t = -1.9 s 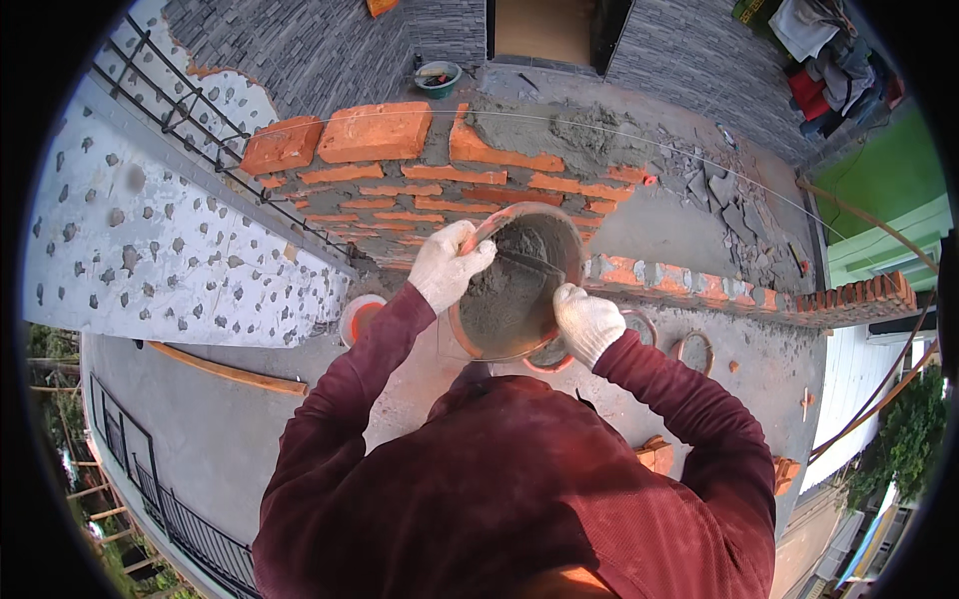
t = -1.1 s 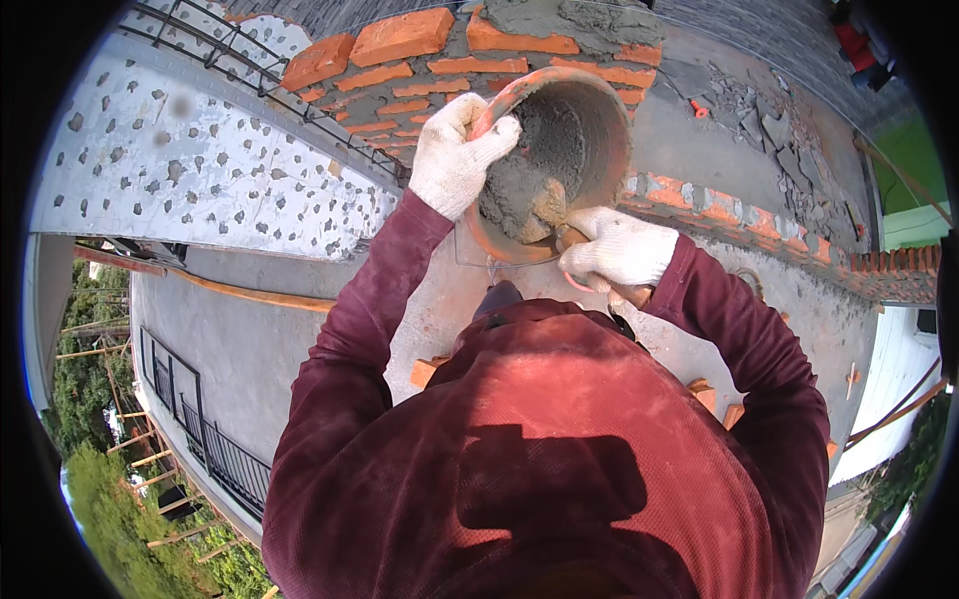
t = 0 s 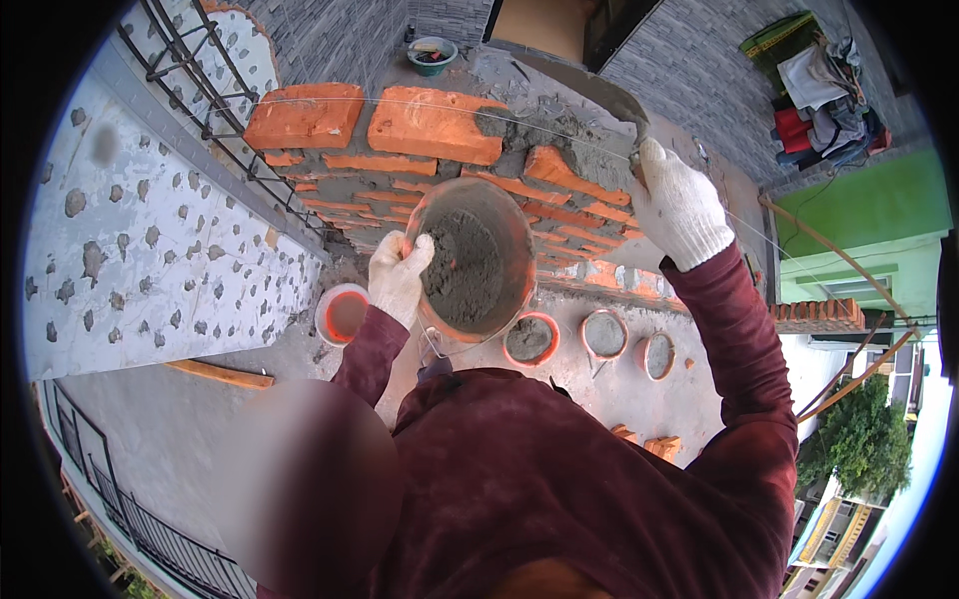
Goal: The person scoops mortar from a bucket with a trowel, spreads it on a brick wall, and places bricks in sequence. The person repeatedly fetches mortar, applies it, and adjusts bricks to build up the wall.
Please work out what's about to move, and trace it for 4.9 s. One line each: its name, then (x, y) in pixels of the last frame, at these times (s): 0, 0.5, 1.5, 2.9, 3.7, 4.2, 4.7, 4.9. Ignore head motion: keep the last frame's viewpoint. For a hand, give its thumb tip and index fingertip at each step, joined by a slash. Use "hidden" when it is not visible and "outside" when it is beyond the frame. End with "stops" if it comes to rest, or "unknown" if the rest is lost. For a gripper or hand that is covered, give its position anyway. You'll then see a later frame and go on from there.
mortar-coated dull orange bucket: (470, 259) (469, 260) (472, 261) (550, 286) (473, 256) (473, 259) (462, 264) (465, 273)
steel trowel with wooden handle: (622, 120) (579, 199) (577, 213) (556, 341) (606, 130) (553, 193) (564, 215) (599, 212)
left hand: (424, 241)/(409, 259) (436, 242)/(412, 261) (438, 240)/(414, 259) (496, 269)/(478, 288) (415, 237)/(399, 257) (421, 238)/(404, 258) (414, 249)/(398, 268) (415, 262)/(406, 274)
right hand: (646, 183)/(649, 165) (607, 221)/(590, 241) (612, 233)/(603, 256) (595, 374)/(579, 374) (633, 198)/(636, 165) (580, 264)/(574, 252) (594, 273)/(601, 253) (617, 264)/(623, 251)

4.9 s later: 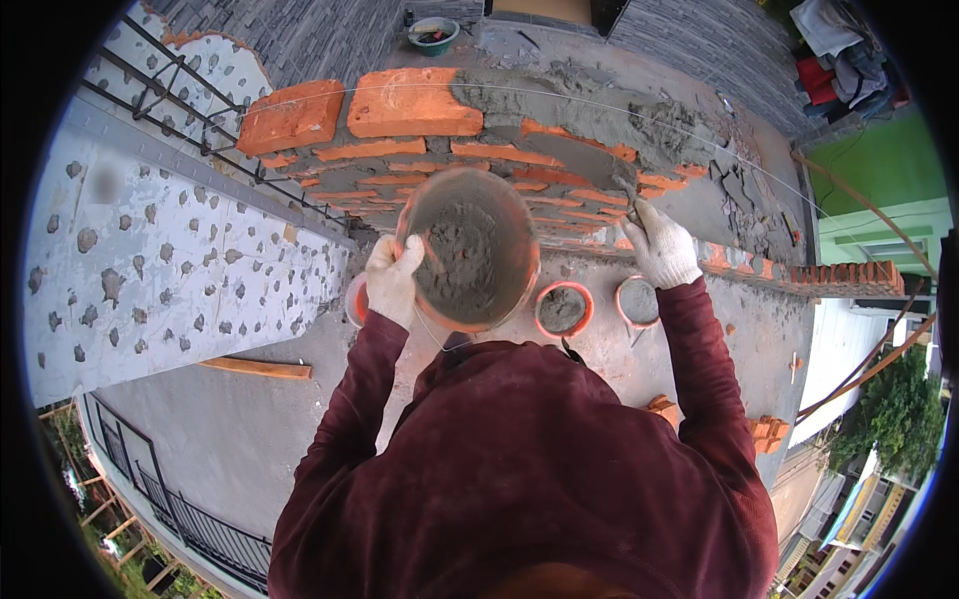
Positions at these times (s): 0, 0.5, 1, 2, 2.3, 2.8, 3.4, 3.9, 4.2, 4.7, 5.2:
mortar-coated dull orange bucket: (468, 249) (550, 287) (581, 295) (576, 277) (578, 275) (624, 297) (531, 237) (543, 245) (533, 251) (519, 254) (502, 258)
steel trowel with wooden handle: (607, 172) (551, 269) (603, 232) (606, 220) (587, 271) (611, 307) (582, 298) (700, 81) (726, 89) (630, 169) (569, 221)
left hand: (416, 242)/(407, 255) (516, 254)/(492, 272) (586, 240)/(552, 244) (562, 209)/(516, 210) (561, 211)/(518, 212) (640, 251)/(602, 236) (446, 233)/(437, 257) (469, 229)/(457, 250) (474, 231)/(461, 254) (478, 223)/(461, 241) (460, 205)/(431, 222)
right hand: (631, 227)/(637, 212) (605, 305)/(604, 287) (624, 284)/(625, 270) (652, 275)/(644, 239) (638, 306)/(634, 283) (638, 346)/(643, 342) (641, 333)/(609, 332) (726, 167)/(730, 150) (729, 181)/(733, 161) (641, 226)/(634, 229) (612, 282)/(611, 256)

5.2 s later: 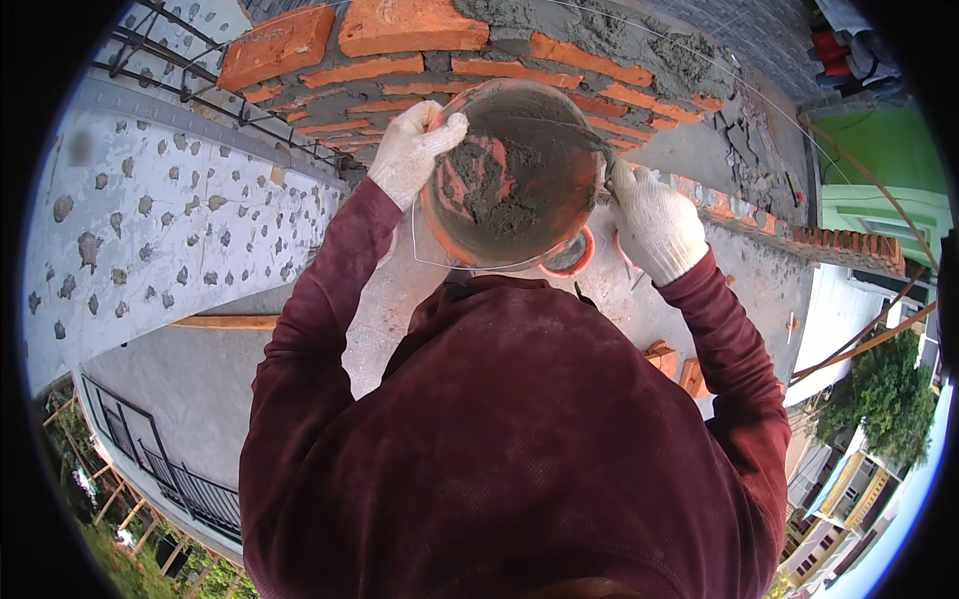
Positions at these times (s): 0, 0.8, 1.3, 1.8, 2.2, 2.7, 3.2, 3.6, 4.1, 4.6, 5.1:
mortar-coated dull orange bucket: (509, 175) (585, 244) (577, 231) (565, 223) (591, 283) (571, 303) (428, 193) (406, 165) (452, 219) (544, 264) (617, 289)
steel trowel with wooden handle: (581, 141) (611, 166) (595, 224) (598, 119) (592, 249) (529, 307) (479, 200) outside (752, 84) (623, 372) (594, 370)
left hand: (464, 119)/(432, 138) (535, 152)/(492, 167) (532, 139)/(493, 153) (569, 142)/(516, 145) (626, 228)/(580, 206) (522, 259)/(480, 275) (353, 189)/(349, 215) (349, 156)/(341, 179) (409, 213)/(402, 220) (518, 272)/(510, 265) (602, 291)/(590, 278)
right hand: (627, 206)/(627, 179) (651, 241)/(644, 206) (649, 246)/(643, 216) (631, 208)/(627, 179) (629, 279)/(632, 267) (573, 327)/(560, 327) (554, 231)/(524, 227) (582, 10)/outside (708, 119)/(732, 93) (605, 370)/(604, 373) (580, 380)/(576, 383)

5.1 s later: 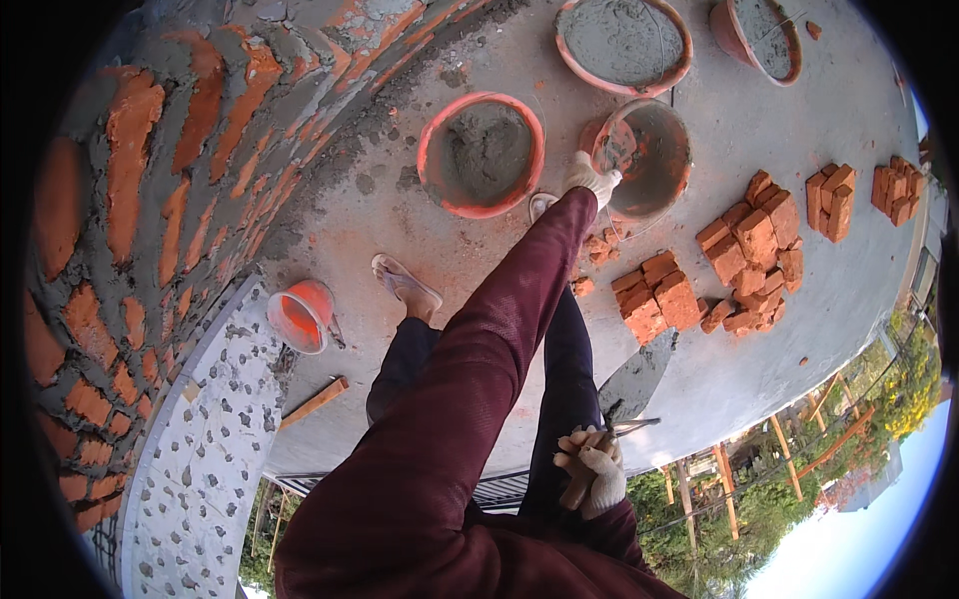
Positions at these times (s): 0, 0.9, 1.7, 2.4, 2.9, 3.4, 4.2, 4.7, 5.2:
steel trowel with wooden handle: (623, 401) (515, 264) (433, 251) (389, 245) (285, 406) hidden hidden (93, 501) (334, 249)
bright orange bucket: (479, 154) (396, 222) (344, 275) stops
left hand: (614, 177)/(581, 160) (370, 233)/(384, 236) (363, 276)/(377, 266) (354, 297)/(373, 283) (460, 409)/(461, 400) (363, 402)/(368, 391) (321, 392)/(331, 379) (334, 399)/(342, 382) (374, 299)/(380, 296)
right hand: (584, 452)/(587, 444) (549, 317)/(554, 296) (390, 203)/(398, 190) (420, 263)/(416, 252) (328, 458)/(314, 416) unknown

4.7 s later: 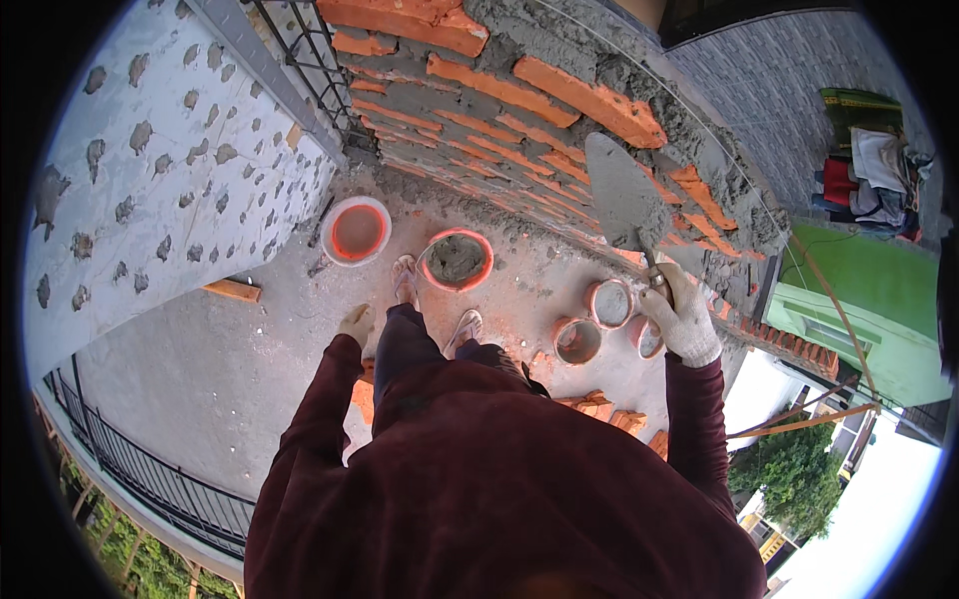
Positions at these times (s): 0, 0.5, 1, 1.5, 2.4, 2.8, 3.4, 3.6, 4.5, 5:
steel trowel with wooden handle: (635, 217) (463, 245) (484, 254) (454, 311) (622, 283) (747, 106) (638, 206) (639, 163) (568, 134) (502, 152)
bright orange bucket: (457, 261) (457, 261) (463, 258) (466, 293) (506, 296) (493, 220) (523, 211) (519, 222) (438, 255) (343, 214)
left hand: (371, 308)/(368, 303) (432, 285)/(416, 285) (438, 260)/(439, 269) (402, 292)/(415, 298) (382, 245)/(404, 229) (400, 182)/(424, 184) (435, 167)/(454, 177) (431, 169)/(447, 178) (352, 214)/(368, 217) (297, 172)/(331, 177)
right hand: (644, 293)/(644, 274) (489, 256)/(488, 250) (506, 272)/(505, 267) (482, 333)/(483, 328) (665, 346)/(666, 331) (767, 191)/(774, 179) (641, 285)/(664, 266) (642, 233)/(658, 229) (549, 187)/(520, 184) (474, 206)/(484, 202)

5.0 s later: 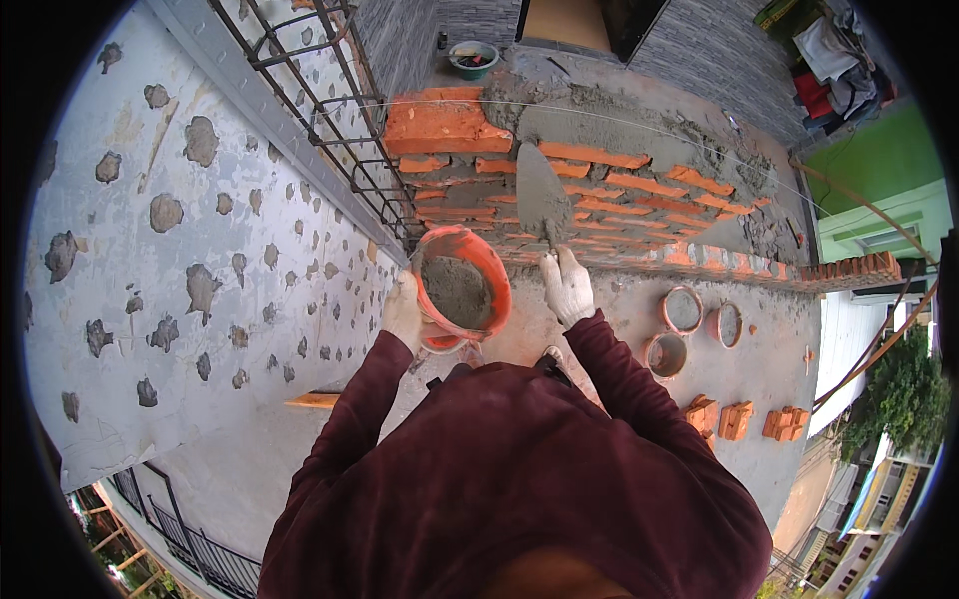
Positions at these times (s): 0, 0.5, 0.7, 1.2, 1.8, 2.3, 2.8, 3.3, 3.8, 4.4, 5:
steel trowel with wooden handle: (547, 213) (478, 255) (493, 275) (535, 320) (488, 313) (524, 100) (510, 40) (544, 204) (509, 271) (554, 302) (512, 295)
bright orange bucket: (460, 285) (461, 275) (470, 285) (528, 283) (456, 277) (428, 248) (419, 257) (428, 264) (490, 278) (566, 271) (467, 257)
left hand: (404, 269)/(428, 269) (406, 224)/(419, 244) (414, 223)/(423, 244) (447, 219)/(461, 236) (352, 258)/(380, 267) (348, 245)/(367, 240) (345, 255)/(370, 252) (346, 231)/(372, 247) (417, 200)/(422, 227) (517, 176)/(516, 198) (348, 228)/(376, 242)
right hand: (543, 258)/(548, 253) (522, 295)/(514, 278) (554, 319)/(544, 303) (570, 355)/(567, 349) (540, 343)/(521, 342) (589, 144)/(572, 143) (553, 122)/(558, 97) (592, 247)/(590, 229) (577, 302)/(570, 284) (596, 334)/(583, 328) (571, 322)/(548, 320)

